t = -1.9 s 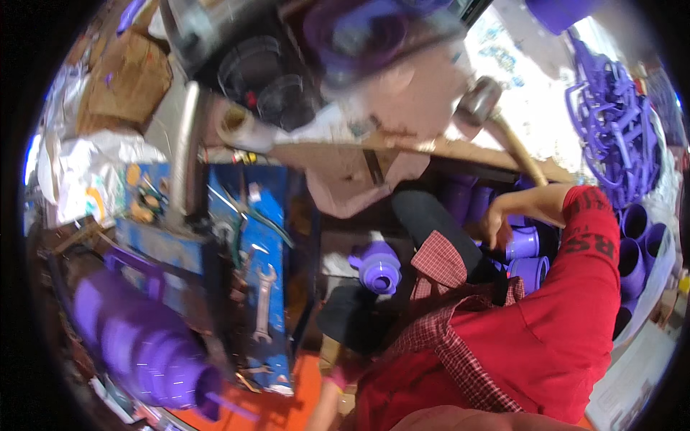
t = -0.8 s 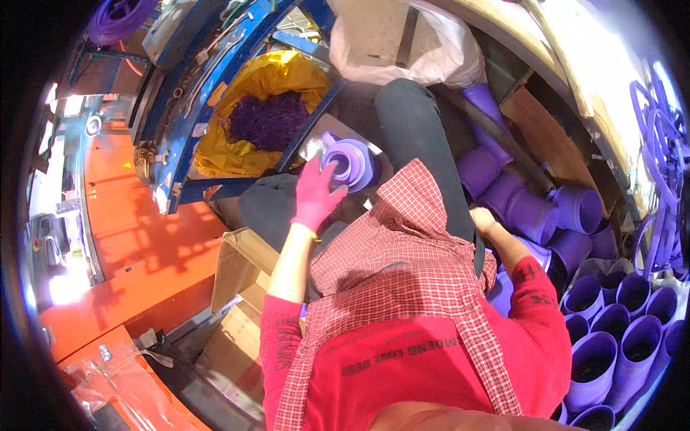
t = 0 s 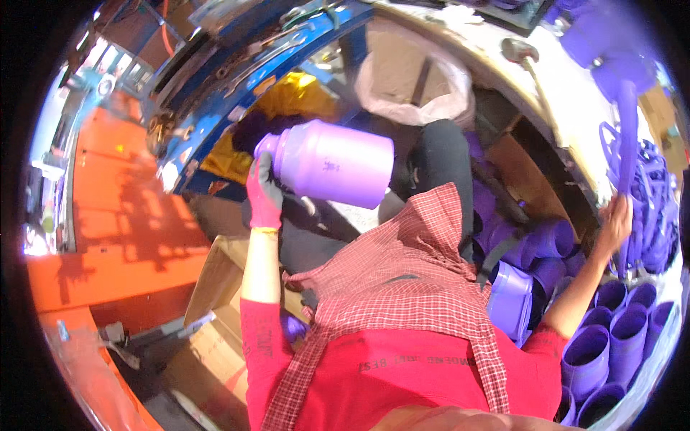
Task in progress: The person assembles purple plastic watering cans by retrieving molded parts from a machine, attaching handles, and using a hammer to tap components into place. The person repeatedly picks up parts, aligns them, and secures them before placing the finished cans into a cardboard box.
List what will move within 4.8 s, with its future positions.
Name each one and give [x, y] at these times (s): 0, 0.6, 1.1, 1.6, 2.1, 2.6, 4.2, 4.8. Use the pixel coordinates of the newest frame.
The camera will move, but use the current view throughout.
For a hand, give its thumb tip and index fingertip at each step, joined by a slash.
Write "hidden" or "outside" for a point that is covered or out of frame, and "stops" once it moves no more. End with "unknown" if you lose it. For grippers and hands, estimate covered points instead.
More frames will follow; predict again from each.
purple can upper body with side grip: [332, 164] [342, 170] [348, 183] [349, 180] [349, 180] [353, 181] [314, 152] [344, 130]
purple U-shaped handle: [627, 119] [600, 113] stops
translucent purple ring: hidden hidden outside outside [437, 22] [355, 181] [275, 167] [309, 156]
left hand: [269, 165]/[269, 155] [328, 179]/[305, 154] [346, 202]/[329, 175] [336, 201]/[320, 177] [339, 200]/[308, 175] [350, 209]/[326, 180] [258, 161]/[263, 153] [301, 183]/[274, 159]
right hand: [618, 199]/[614, 196] [558, 84]/[562, 71] outside outside [469, 25]/[455, 26] [374, 191]/[376, 169] [509, 231]/[512, 222] [502, 246]/[493, 235]

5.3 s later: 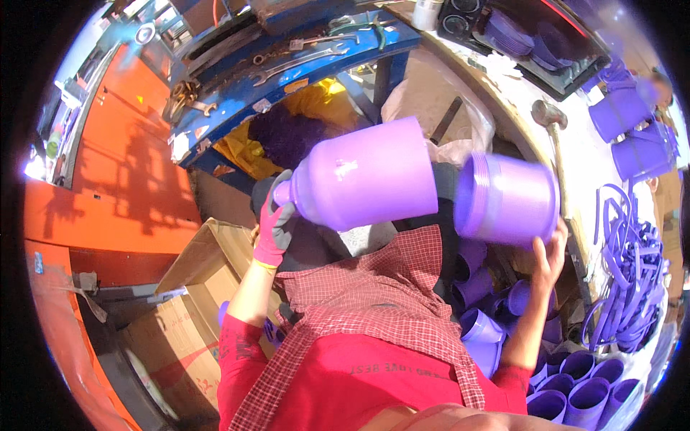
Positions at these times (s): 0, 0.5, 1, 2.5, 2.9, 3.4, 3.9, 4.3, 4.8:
purple can upper body with side grip: [361, 175] [337, 183] [342, 180] [365, 183] [342, 170] [337, 171] [296, 172] [388, 241] [367, 268]
purple U-shaped handle: [606, 187] [606, 187] [606, 187] [606, 187] [606, 187] [606, 187] [606, 187] [607, 149] [359, 159]
translucent purple ring: [309, 190] [289, 195] [290, 190] [316, 182] [282, 174] [273, 183] [232, 171] [380, 254] [370, 270]
purple cylindrical can base: [509, 200] [461, 149] [476, 165] [469, 193] [469, 164] [463, 154] [427, 178] [419, 215] [382, 207]
left hand: [288, 204]/[287, 174] [271, 205]/[279, 192] [274, 185]/[289, 171] [290, 165]/[298, 157] [243, 182]/[252, 161] [233, 190]/[243, 168] [235, 164]/[235, 143] [354, 310]/[373, 304] [315, 226]/[318, 203]
right hand: [534, 239]/[538, 236] [508, 195]/[517, 191] [523, 217]/[527, 219] [498, 226]/[499, 233] [507, 187]/[505, 193] [506, 185]/[502, 190] [516, 191]/[524, 182] [603, 189]/[605, 186] [403, 196]/[385, 191]

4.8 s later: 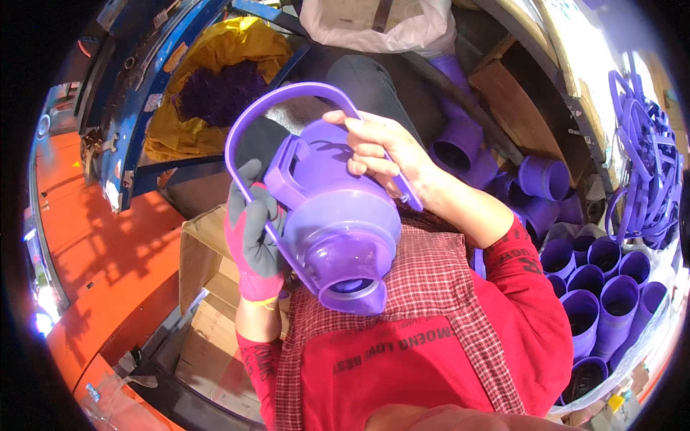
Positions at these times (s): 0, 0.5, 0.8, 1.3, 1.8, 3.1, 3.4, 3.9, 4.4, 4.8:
purple can upper body with side grip: [340, 221] [375, 211] [421, 160] [440, 156] [440, 36] hidden hidden hidden hidden hidden
purple U-shaped handle: [275, 97] [265, 115] [295, 60] [315, 45] hidden hidden hidden hidden hidden hidden
translucent purple ring: [343, 224] [347, 219] [351, 207] [363, 212] [407, 75] hidden hidden hidden hidden hidden
purple cylindrical can base: [329, 140] hidden hidden hidden [351, 101] hidden hidden hidden [596, 7] [596, 7]
purple can upper body with side grip: hidden hidden [270, 312] [270, 312] [297, 309] [249, 205] [292, 130] [306, 140] [309, 148] [312, 157]
purple can upper body with side grip: hidden hidden hidden hidden [236, 254] [236, 254] [236, 254] [240, 258] [189, 164] hidden
left hand: [258, 204]/[254, 171] [264, 219]/[269, 188] [281, 192]/[275, 158] [285, 204]/[267, 166] [303, 278]/[289, 279] [286, 260]/[277, 245] [240, 262]/[232, 269] [244, 253]/[238, 252] [151, 228]/[141, 202] [291, 127]/[268, 87]
right hand: [348, 117]/[326, 118] [333, 147]/[322, 118] [361, 118]/[340, 94] [388, 111]/[365, 93] [336, 52]/[327, 46] [305, 114]/[284, 82] [352, 92]/[347, 26] [328, 150]/[308, 116] [353, 262]/[393, 26] unknown

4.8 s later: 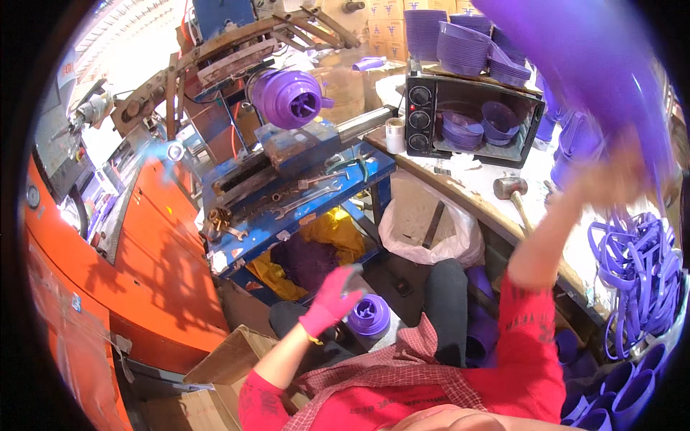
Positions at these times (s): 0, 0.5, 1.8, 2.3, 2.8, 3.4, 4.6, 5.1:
purple can upper body with side grip: [369, 316] [372, 313] [370, 114] [288, 108] [277, 107] [301, 107] stops
purple can upper body with side grip: [289, 98] [289, 98] [284, 240] [319, 319] [320, 318] [358, 316] [363, 306] [365, 308]
flat dark metal file: [433, 224] [433, 224] [433, 224] [433, 224] [433, 224] [433, 224] [354, 288] [358, 286]
left hand: [362, 293]/[356, 265] [367, 323]/[363, 309] [285, 286]/[285, 243] [317, 341]/[307, 300] [329, 337]/[313, 302] [363, 332]/[344, 309] [382, 316]/[351, 299] [383, 318]/[361, 303]
right hand: [636, 178]/[652, 172] [381, 274]/[362, 247] [427, 156]/[419, 129] [325, 128]/[323, 95] [298, 119]/[316, 82] [462, 132]/[467, 121] [375, 279]/[379, 276] [353, 267]/[360, 272]

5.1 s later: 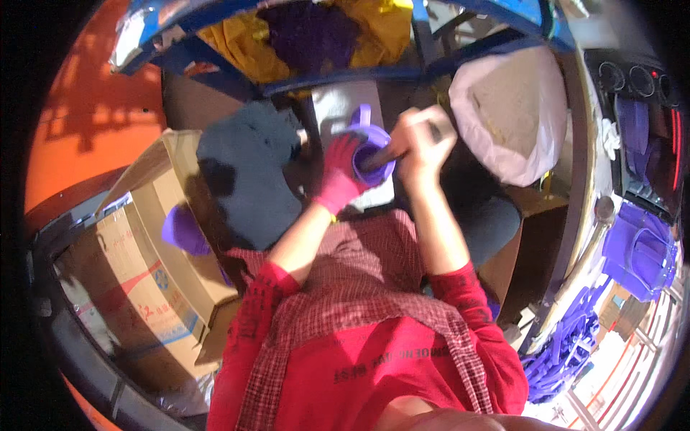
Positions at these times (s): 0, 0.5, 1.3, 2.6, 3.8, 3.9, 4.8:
purple can upper body with side grip: [369, 154] [372, 100] [371, 159] [362, 158] [370, 164] [370, 166] [363, 163]
translucent purple ring: hidden hidden hidden [630, 119] [372, 162] [372, 166] [366, 162]
flat dark metal file: [397, 149] [530, 117] [516, 133] stops
left hand: [380, 175]/[365, 139] [384, 126]/[386, 86] [382, 187]/[376, 138] [354, 187]/[339, 141] [348, 197]/[340, 142] [342, 194]/[349, 143] [335, 181]/[361, 133]
right hand: [411, 113]/[415, 128] [505, 131]/[504, 123] [445, 193]/[450, 182] [640, 132]/[637, 127] [376, 199]/[408, 153] [376, 203]/[404, 161] [360, 198]/[395, 161]

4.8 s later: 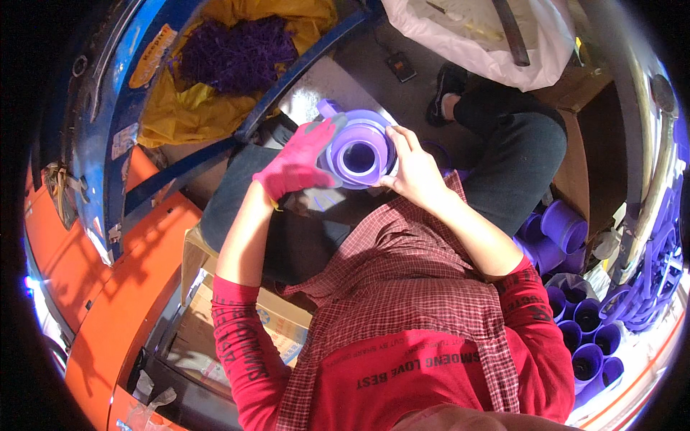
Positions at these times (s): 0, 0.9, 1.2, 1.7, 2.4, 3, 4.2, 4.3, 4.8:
purple can upper body with side grip: [359, 151] [364, 143] [364, 143] [364, 143] [364, 143] [364, 143] [331, 140] [329, 156] [361, 196]
translucent purple ring: [359, 150] [364, 146] [364, 146] [364, 146] [364, 146] [364, 146] [282, 160] [266, 179] [280, 230]
wooden-handled mallet: [665, 113] [662, 111] [660, 110] [543, 151] [395, 183] hidden hidden [673, 191] [673, 191]
pale cylindrical block: hidden [248, 179] [272, 173] [360, 155] [355, 170] [195, 181] hidden hidden hidden
purple cylindrical can base: hidden hidden hidden hidden hidden hidden [550, 209] [550, 188] [577, 182]
left hand: [337, 188]/[338, 124] [270, 200]/[250, 193] [265, 183]/[244, 178] [360, 194]/[345, 130] [368, 199]/[341, 130] [211, 204]/[147, 195] [255, 192]/[231, 139] [229, 212]/[218, 165] [261, 204]/[261, 178]
right hand: [375, 186]/[391, 128] [474, 152]/[498, 110] [646, 130]/[666, 130] [520, 161]/[523, 144] [392, 199]/[406, 161] [651, 176]/[658, 171] [566, 237]/[565, 237] [571, 216]/[571, 218] [602, 268]/[604, 254]

